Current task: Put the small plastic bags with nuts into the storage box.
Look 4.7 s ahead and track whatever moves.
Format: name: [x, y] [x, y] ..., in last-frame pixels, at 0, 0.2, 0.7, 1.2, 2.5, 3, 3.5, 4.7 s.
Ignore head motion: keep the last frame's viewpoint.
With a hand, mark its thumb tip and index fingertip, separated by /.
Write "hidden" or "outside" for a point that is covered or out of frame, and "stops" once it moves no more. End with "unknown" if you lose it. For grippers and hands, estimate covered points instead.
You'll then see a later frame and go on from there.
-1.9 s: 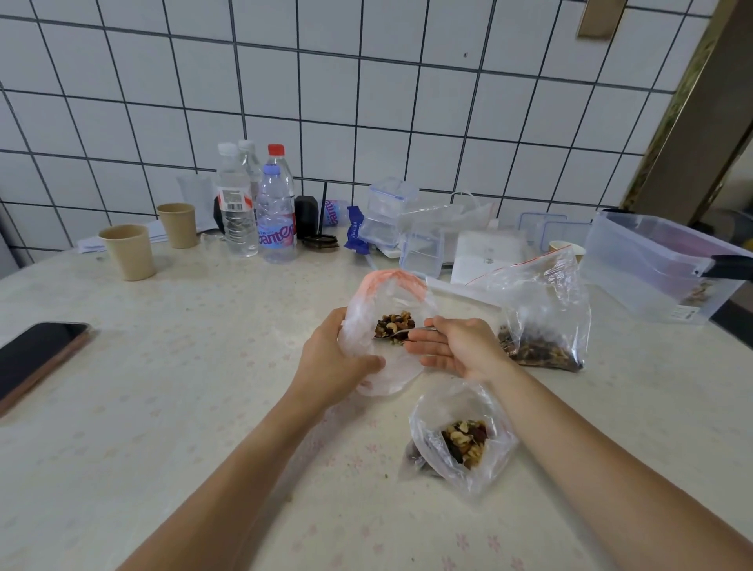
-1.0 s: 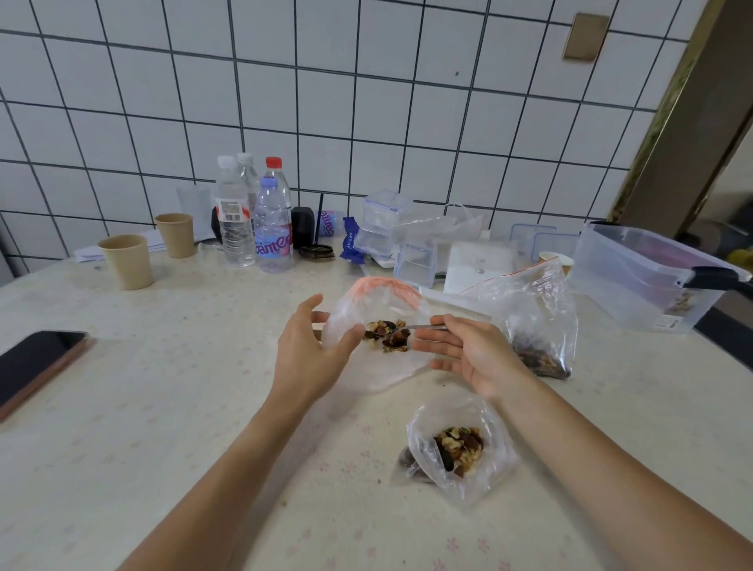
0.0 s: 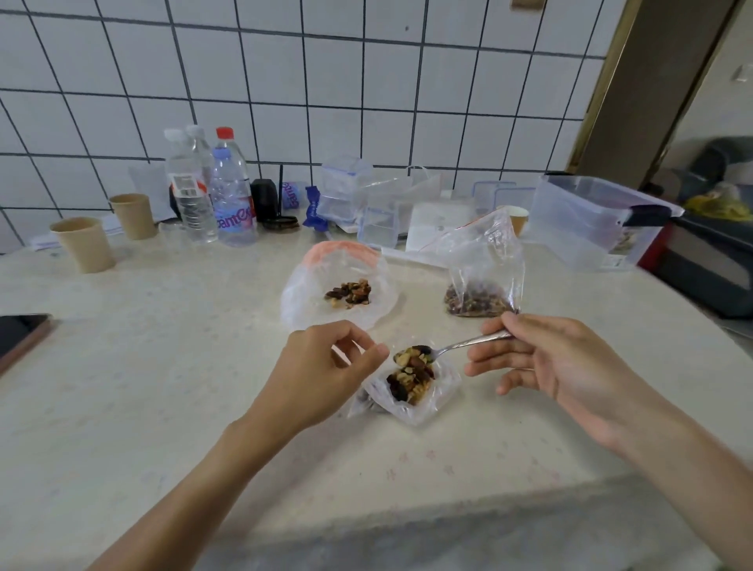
metal spoon: [453, 346] [454, 355] [435, 344] [415, 290] [378, 289] [380, 287] [384, 292] [377, 283]
left hand: [385, 343]/[372, 353] [383, 339]/[380, 348] [370, 331]/[364, 337] [318, 262]/[291, 254] [315, 286]/[324, 269] [314, 264]/[313, 253] [310, 265]/[309, 259] [306, 263]/[292, 251]
right hand: [503, 318]/[479, 336] [480, 331]/[461, 348] [471, 326]/[448, 341] [467, 263]/[441, 283] [397, 273]/[387, 282] [410, 278]/[394, 287] [415, 263]/[398, 281] [406, 274]/[387, 282]

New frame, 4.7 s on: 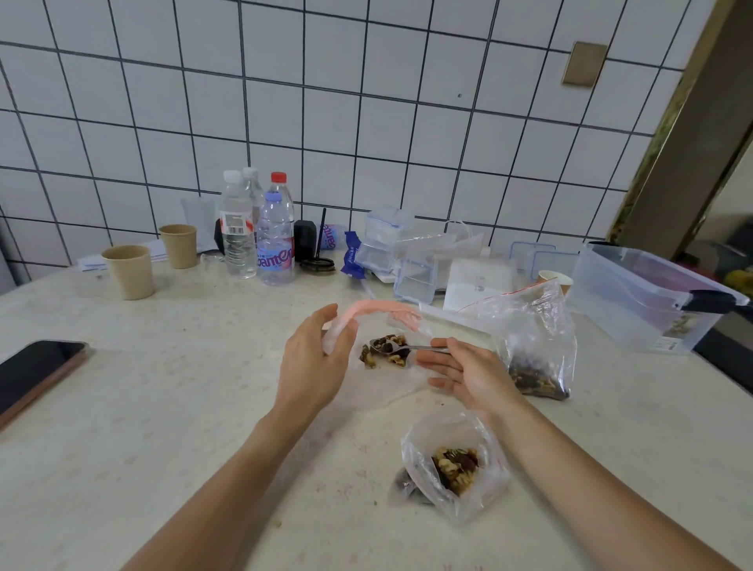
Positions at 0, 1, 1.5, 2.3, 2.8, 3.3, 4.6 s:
metal spoon: [419, 346] [534, 437] [521, 418] [411, 359] [408, 352] [410, 354] [509, 434]
white plastic bag with orange handles: [379, 351] [390, 354] [390, 354] [384, 355] [389, 354] [388, 353] [397, 354]
small open clear bag of nuts: [452, 466] [449, 457] [439, 449] [442, 454] [442, 454] [442, 454] [443, 462]
left hand: [351, 320]/[335, 304] [438, 404]/[441, 413] [426, 389]/[420, 379] [389, 309]/[385, 308] [391, 313]/[397, 295] [384, 309]/[389, 290] [434, 425]/[418, 438]
right hand: [450, 340]/[429, 346] [570, 411]/[542, 430] [575, 394]/[545, 414] [440, 333]/[424, 352] [426, 340]/[413, 348] [437, 349]/[420, 352] [565, 405]/[533, 426]

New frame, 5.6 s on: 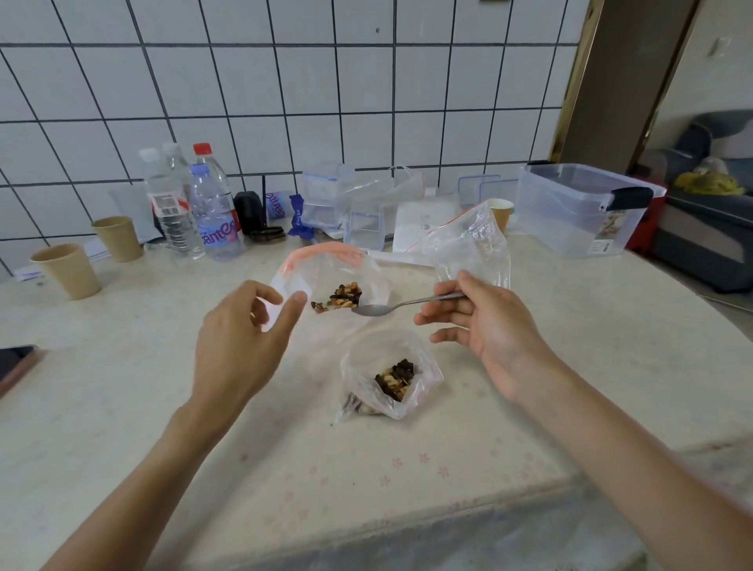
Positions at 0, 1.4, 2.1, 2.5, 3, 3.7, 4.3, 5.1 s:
metal spoon: [409, 303] [365, 300] [364, 297] [366, 296] [393, 272] [446, 345] [419, 311] [367, 296]
left hand: [302, 291]/[280, 306] [299, 273]/[304, 273] [295, 272]/[305, 277] [291, 272]/[299, 270] [300, 276]/[270, 251] [373, 331]/[370, 345] [362, 321]/[354, 331] [321, 271]/[312, 262]
right hand: [460, 273]/[435, 293] [384, 286]/[373, 298] [383, 285]/[372, 295] [389, 283]/[376, 295] [439, 248]/[418, 266] [485, 308]/[464, 333] [478, 276]/[452, 301] [375, 282]/[375, 290]

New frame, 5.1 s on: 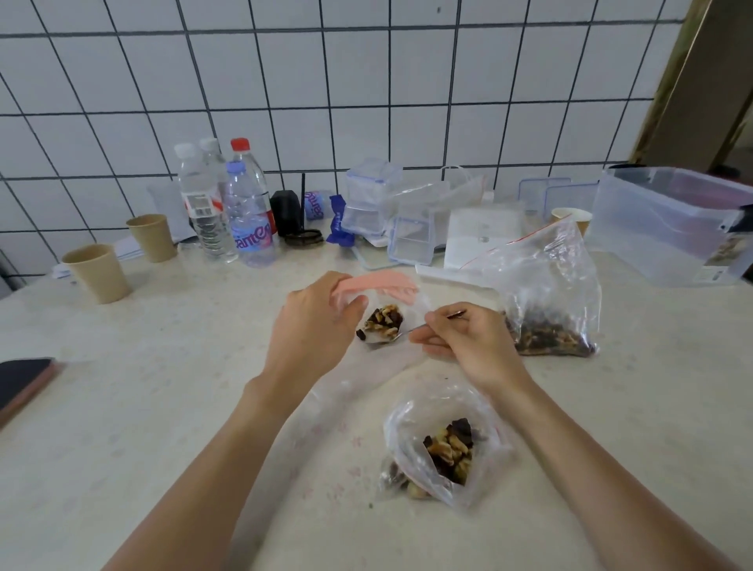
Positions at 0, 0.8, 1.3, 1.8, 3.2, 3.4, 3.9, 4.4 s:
metal spoon: [416, 327] [418, 322] [418, 322] [422, 325] [427, 327] [449, 320] [514, 335] [532, 409]
white plastic bag with orange handles: [376, 327] [373, 337] [370, 342] [366, 345] [361, 345] stops
left hand: [363, 295]/[353, 283] [363, 293]/[363, 288] [372, 344]/[323, 321] [362, 306]/[344, 310] [363, 287]/[326, 285] [357, 280]/[327, 266] [417, 338]/[406, 352] [438, 371]/[435, 374]
right hand: [428, 311]/[426, 320] [443, 298]/[435, 313] [439, 305]/[435, 314] [440, 309]/[438, 318] [456, 317]/[442, 322] [477, 312]/[465, 317] [561, 321]/[535, 329] [573, 395]/[552, 396]

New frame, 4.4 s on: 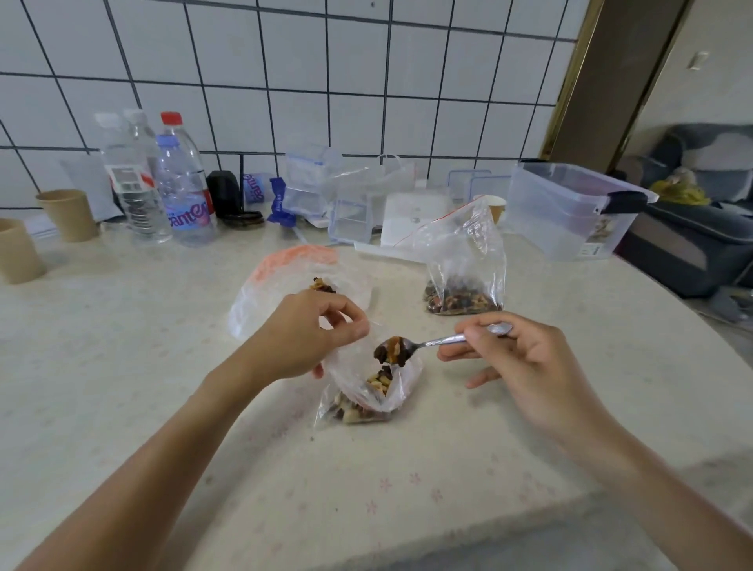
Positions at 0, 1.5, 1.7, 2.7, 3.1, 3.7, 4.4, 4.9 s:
metal spoon: [442, 341] [347, 277] [355, 278] [373, 282] [363, 294] [365, 298] [384, 293] [414, 294]
white plastic bag with orange handles: [299, 288] [313, 301] [319, 303] [321, 305] [317, 315] [317, 310] [309, 302] [309, 302]
left hand: [370, 324]/[368, 326] [316, 314]/[271, 282] [310, 315]/[281, 318] [298, 305]/[303, 282] [304, 312]/[292, 322] [292, 310]/[289, 299] [304, 255]/[287, 229] [336, 322]/[323, 347]
right hand: [472, 327]/[457, 330] [358, 273]/[350, 276] [364, 268]/[361, 278] [384, 258]/[382, 276] [384, 279]/[375, 289] [388, 286]/[377, 295] [413, 278]/[401, 288] [453, 275]/[435, 287]

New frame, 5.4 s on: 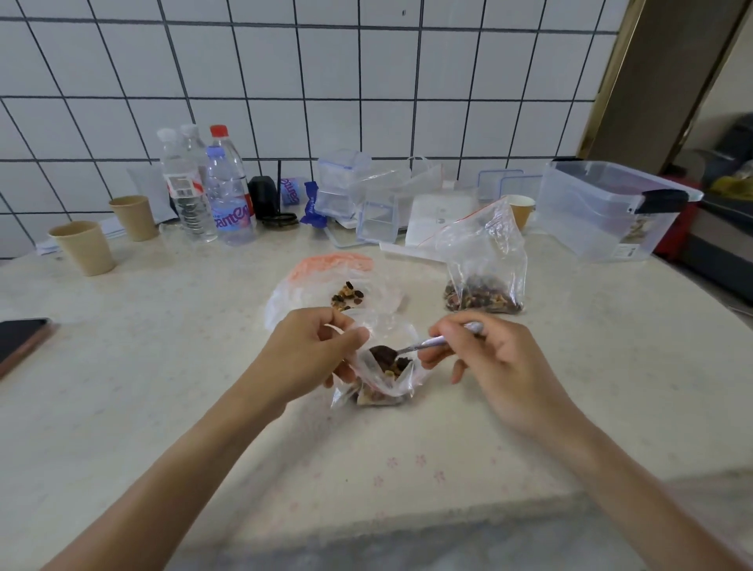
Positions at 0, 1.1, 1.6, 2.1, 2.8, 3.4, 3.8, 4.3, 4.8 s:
metal spoon: [424, 344] [386, 281] [377, 290] [386, 291] [379, 305] [385, 296] [405, 287] [444, 314] [412, 343]
left hand: [363, 329]/[357, 342] [334, 299]/[282, 279] [317, 327]/[303, 322] [327, 308]/[316, 295] [327, 297]/[322, 298] [328, 296]/[301, 274] [326, 270]/[295, 245] [378, 310]/[364, 333] [356, 317]/[355, 326]
right hand: [448, 323]/[433, 337] [405, 266]/[395, 275] [393, 274]/[385, 285] [401, 276]/[392, 288] [392, 287]/[383, 299] [409, 282]/[398, 290] [430, 272]/[418, 281] [494, 287]/[474, 303] [436, 354]/[431, 352]

